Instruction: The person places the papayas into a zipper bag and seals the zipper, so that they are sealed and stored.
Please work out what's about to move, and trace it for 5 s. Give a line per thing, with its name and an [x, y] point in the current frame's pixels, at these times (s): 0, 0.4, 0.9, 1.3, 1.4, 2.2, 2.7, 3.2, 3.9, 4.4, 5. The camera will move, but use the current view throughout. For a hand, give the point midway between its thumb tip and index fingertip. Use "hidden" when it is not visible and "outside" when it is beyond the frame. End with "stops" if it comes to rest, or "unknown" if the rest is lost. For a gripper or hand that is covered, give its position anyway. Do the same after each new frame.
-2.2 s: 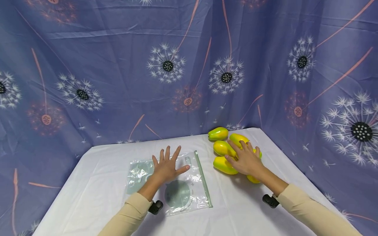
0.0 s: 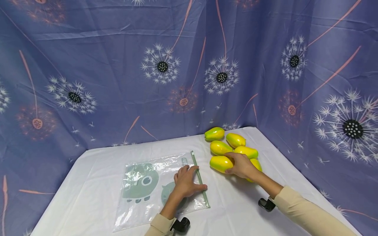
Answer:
clear zipper bag with green print: [162, 188] [162, 188] [160, 187] [154, 183] [153, 183] [147, 182] [148, 182] [149, 182] stops
yellow-green papaya: [222, 164] [222, 164] [220, 163] [210, 157] [208, 156] [193, 153] [195, 156] [195, 160] [188, 168] [185, 170] [185, 170]
left hand: [202, 179] [199, 178] [196, 178] [187, 170] [186, 169] [178, 163] stops
right hand: [226, 164] [225, 164] [223, 162] [213, 157] [211, 157] [199, 151] [200, 153] [199, 157] [191, 165] stops

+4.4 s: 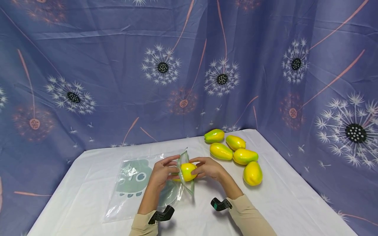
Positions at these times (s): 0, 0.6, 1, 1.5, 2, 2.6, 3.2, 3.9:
yellow-green papaya: [185, 172] [184, 173] [181, 173] [176, 174] [171, 176] stops
right hand: [190, 169] [192, 169] [191, 169] [188, 172] [186, 177] [194, 166] [219, 152] [242, 150]

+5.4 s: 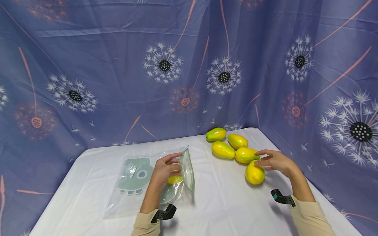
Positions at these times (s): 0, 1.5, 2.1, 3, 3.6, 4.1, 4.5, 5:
yellow-green papaya: [255, 172] [254, 174] [254, 174] [242, 170] [220, 162] [206, 159] [199, 160] [197, 161]
right hand: [256, 160] [255, 165] [254, 166] [243, 162] [222, 155] [210, 153] [203, 155] [201, 156]

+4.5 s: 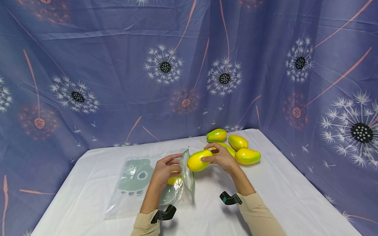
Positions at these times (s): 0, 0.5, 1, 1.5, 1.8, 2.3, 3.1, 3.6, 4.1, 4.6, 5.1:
yellow-green papaya: [200, 161] [198, 161] [196, 160] [194, 162] [193, 162] [193, 163] [186, 169] [183, 175] [181, 177] [179, 178] [177, 179]
right hand: [203, 155] [201, 156] [199, 155] [196, 156] [198, 157] [200, 159] [193, 165] [191, 171] [190, 174] [191, 175] [190, 178]

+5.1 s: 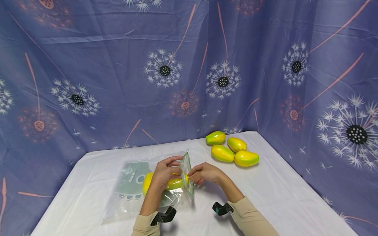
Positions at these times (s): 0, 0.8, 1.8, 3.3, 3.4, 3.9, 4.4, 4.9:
right hand: [189, 180] [202, 164] [229, 146] [251, 147] [251, 149] [250, 155] [251, 157] [253, 158]

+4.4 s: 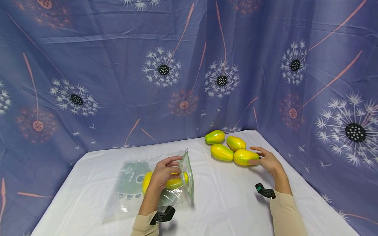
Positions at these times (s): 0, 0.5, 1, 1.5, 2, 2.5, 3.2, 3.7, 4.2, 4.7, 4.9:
yellow-green papaya: [246, 157] [246, 159] [245, 160] [245, 159] [246, 156] [240, 151] [224, 152] [211, 156] [201, 161] [195, 163] [192, 165]
right hand: [250, 156] [252, 157] [252, 158] [253, 158] [254, 155] [249, 150] [233, 150] [219, 155] [208, 159] [200, 162] [197, 163]

